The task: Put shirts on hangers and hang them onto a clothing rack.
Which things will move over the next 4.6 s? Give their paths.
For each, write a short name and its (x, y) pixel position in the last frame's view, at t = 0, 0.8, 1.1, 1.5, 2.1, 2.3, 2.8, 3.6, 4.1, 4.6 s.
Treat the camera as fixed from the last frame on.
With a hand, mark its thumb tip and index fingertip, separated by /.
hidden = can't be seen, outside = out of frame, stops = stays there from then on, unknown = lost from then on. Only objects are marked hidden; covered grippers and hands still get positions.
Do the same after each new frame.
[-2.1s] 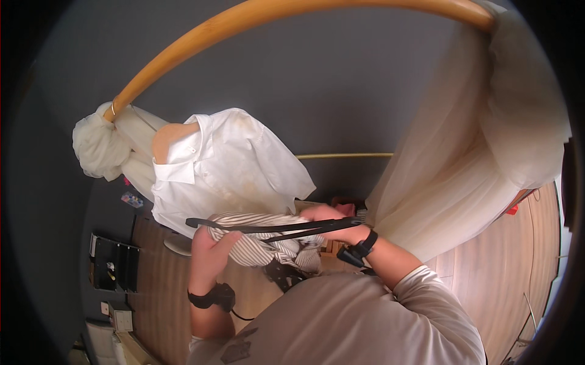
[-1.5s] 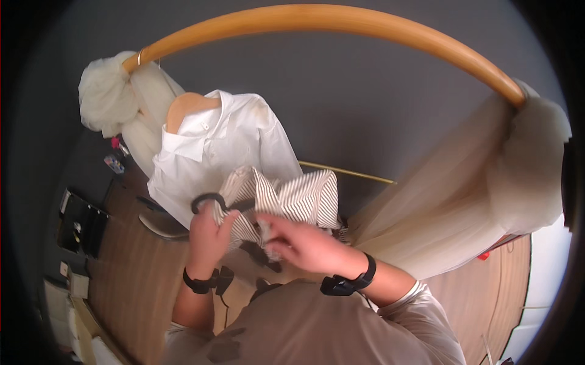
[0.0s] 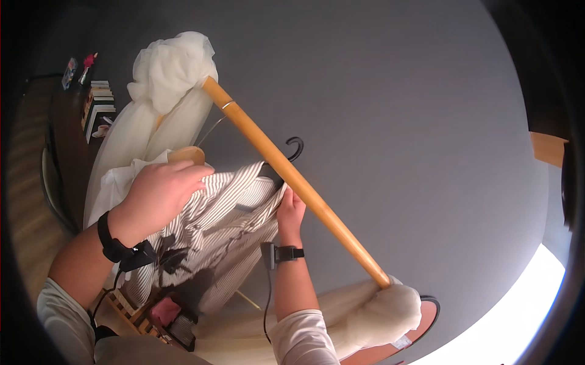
striped shirt: (219, 224) (195, 210) (189, 219) (202, 224) (181, 211) (179, 211) (175, 214) (180, 225) (178, 223) (175, 224)
black plastic hanger: (271, 173) (239, 162) stops
left hand: (201, 189)/(207, 174) (170, 193)/(176, 168) (194, 180)/(209, 162) (216, 173)/(223, 157) (175, 256)/(181, 249) (174, 235)/(173, 230) (165, 228)/(158, 220) (198, 256)/(189, 246) (196, 247)/(190, 234) (185, 254)/(166, 249)
right hand: (290, 186)/(281, 188) (246, 197)/(263, 195) (247, 196)/(253, 189) (242, 198)/(248, 184) (192, 240)/(189, 231) (193, 231)/(186, 217) (197, 230)/(198, 232) (205, 247)/(202, 239) (206, 240)/(203, 233) (228, 236)/(221, 229)

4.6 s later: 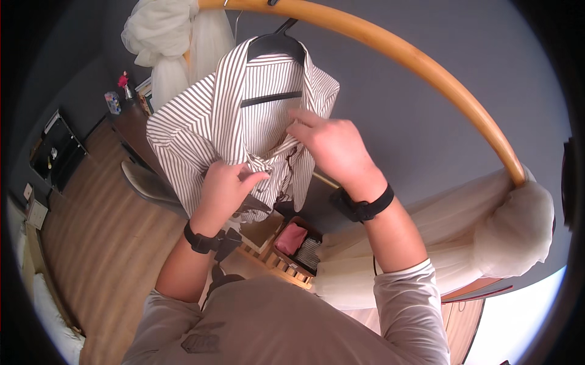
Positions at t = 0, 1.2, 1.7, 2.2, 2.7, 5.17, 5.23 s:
striped shirt: (245, 146) (257, 139) (257, 139) (255, 141) (248, 140) (211, 164) (211, 164)
left hand: (269, 176)/(249, 177) (273, 161)/(275, 143) (278, 163)/(275, 148) (279, 155)/(279, 144) (274, 157)/(275, 147) (187, 261)/(187, 261) (179, 255)/(178, 256)
right hand: (311, 137)/(301, 132) (300, 135)/(295, 130) (302, 139)/(293, 129) (301, 144)/(291, 129) (302, 152)/(293, 123) (325, 338)/(326, 332) (311, 346)/(313, 339)

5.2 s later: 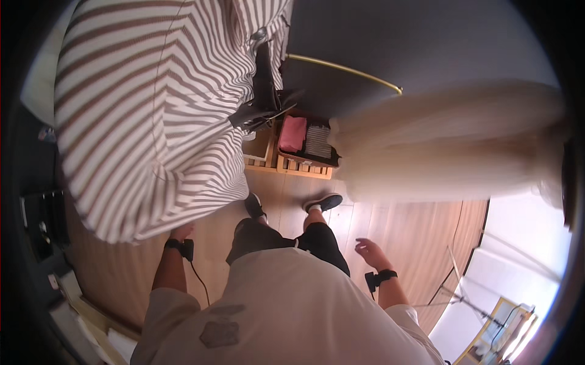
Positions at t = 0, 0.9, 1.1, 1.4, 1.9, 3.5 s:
left hand: (194, 220)/(194, 220) (292, 180)/(286, 185) (313, 219)/(310, 215) (354, 240)/(352, 237) (409, 316)/(408, 314) outside
right hand: (361, 248)/(359, 239) (292, 321)/(291, 318) (280, 329)/(278, 327) (296, 340)/(293, 337) (308, 351)/(304, 349) outside

